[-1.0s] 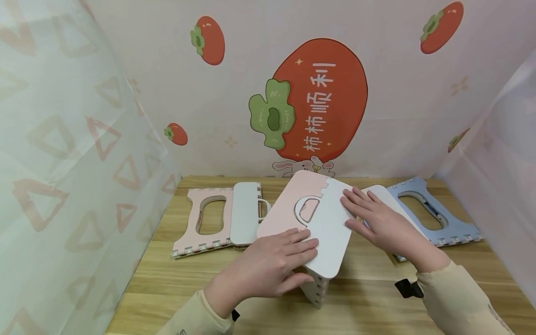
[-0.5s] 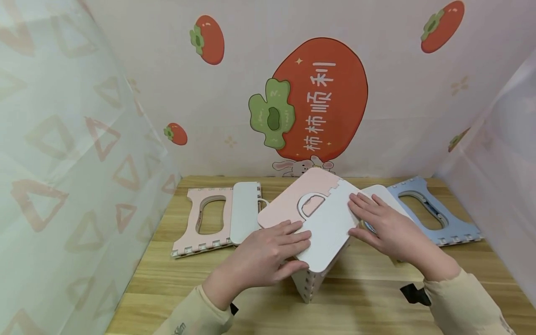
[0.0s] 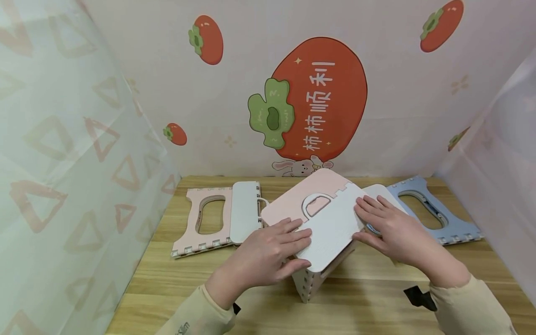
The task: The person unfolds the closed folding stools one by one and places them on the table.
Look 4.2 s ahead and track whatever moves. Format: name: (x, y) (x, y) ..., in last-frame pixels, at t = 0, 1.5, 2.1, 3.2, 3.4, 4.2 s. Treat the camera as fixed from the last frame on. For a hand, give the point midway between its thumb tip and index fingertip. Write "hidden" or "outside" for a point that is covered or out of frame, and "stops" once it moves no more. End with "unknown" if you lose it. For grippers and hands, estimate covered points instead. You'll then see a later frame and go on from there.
pink and white folding stool: (315, 226) (320, 199) (316, 187) (315, 181) stops
left hand: (307, 254) (289, 208) (286, 192) (285, 183) (285, 182) (270, 192)
right hand: (351, 223) (354, 212) (347, 194) (341, 184) (341, 183) (338, 187)

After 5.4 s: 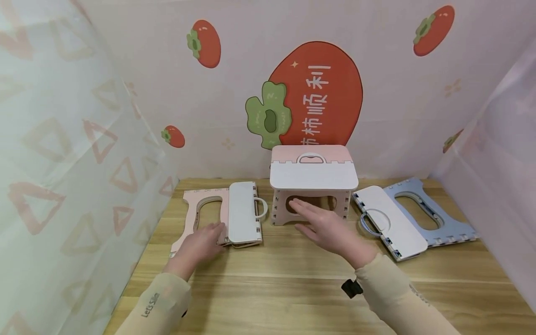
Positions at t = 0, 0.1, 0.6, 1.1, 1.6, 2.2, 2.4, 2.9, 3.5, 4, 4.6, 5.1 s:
pink and white folding stool: (222, 216) (222, 216) (222, 216) (222, 218) (221, 224) (222, 231) (223, 233) (224, 235) stops
left hand: (220, 241) (218, 245) (211, 241) (209, 244) (207, 252) (207, 259) (205, 262) (206, 264) (205, 265) (207, 265) (204, 259) (202, 262)
right hand: (290, 217) (287, 220) (280, 226) (278, 230) (277, 231) (279, 231) (280, 231) (278, 230) (276, 231) (270, 233) (268, 233) (269, 239)

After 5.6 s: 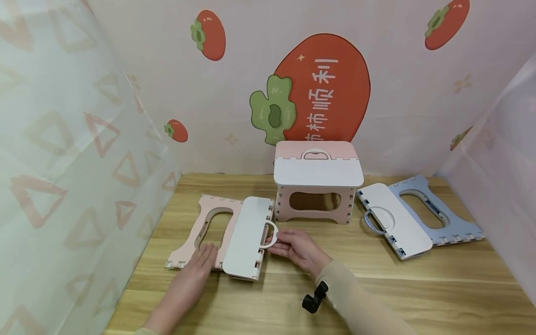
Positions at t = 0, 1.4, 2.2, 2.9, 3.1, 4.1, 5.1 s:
pink and white folding stool: (230, 234) (231, 232) (232, 229) (236, 228) (237, 227) (239, 221) (246, 216)
left hand: (202, 258) (202, 258) (208, 258) (212, 260) (212, 259) (214, 255) (226, 254)
right hand: (271, 235) (265, 227) (265, 222) (268, 216) (268, 215) (266, 205) (270, 196)

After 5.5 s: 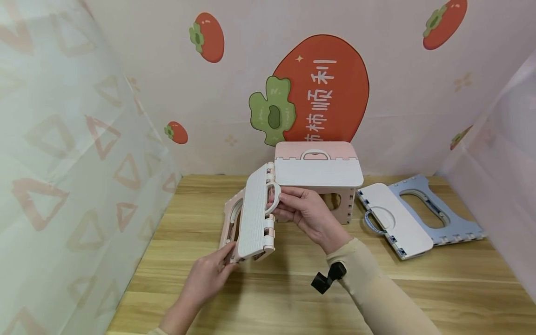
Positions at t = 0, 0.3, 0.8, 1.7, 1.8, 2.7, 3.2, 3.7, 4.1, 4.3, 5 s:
pink and white folding stool: (249, 216) (250, 215) (252, 214) (256, 213) (256, 213) (260, 213) (260, 213) (260, 213) (261, 213) (263, 213) (266, 213)
left hand: (231, 256) (233, 256) (237, 255) (243, 254) (243, 254) (248, 253) (251, 253) (253, 253) (258, 253) (261, 253) (267, 252)
right hand: (272, 194) (272, 192) (273, 191) (276, 187) (276, 186) (276, 184) (275, 182) stops

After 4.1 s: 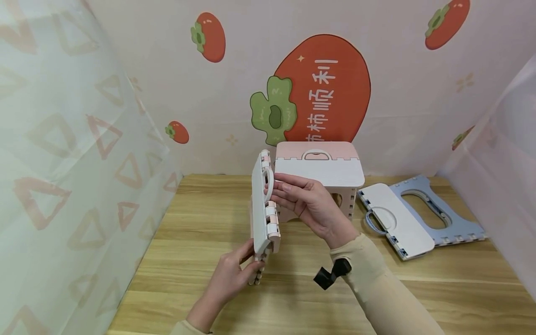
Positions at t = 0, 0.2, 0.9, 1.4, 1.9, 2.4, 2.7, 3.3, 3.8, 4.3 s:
right hand: (273, 181) (275, 181) (274, 180) (273, 181) (272, 180) (278, 178) (284, 182) (286, 206) (281, 226) (274, 241)

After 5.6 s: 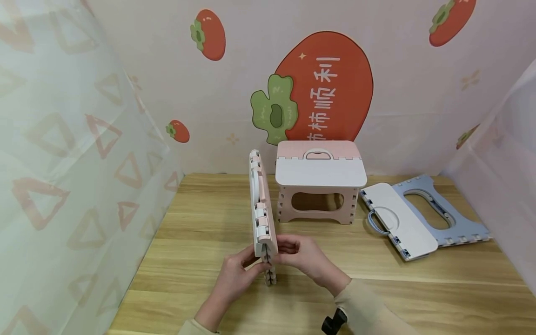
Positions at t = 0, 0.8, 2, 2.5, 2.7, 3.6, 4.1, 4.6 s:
left hand: (264, 257) (264, 257) (258, 258) (253, 260) (252, 260) (247, 262) stops

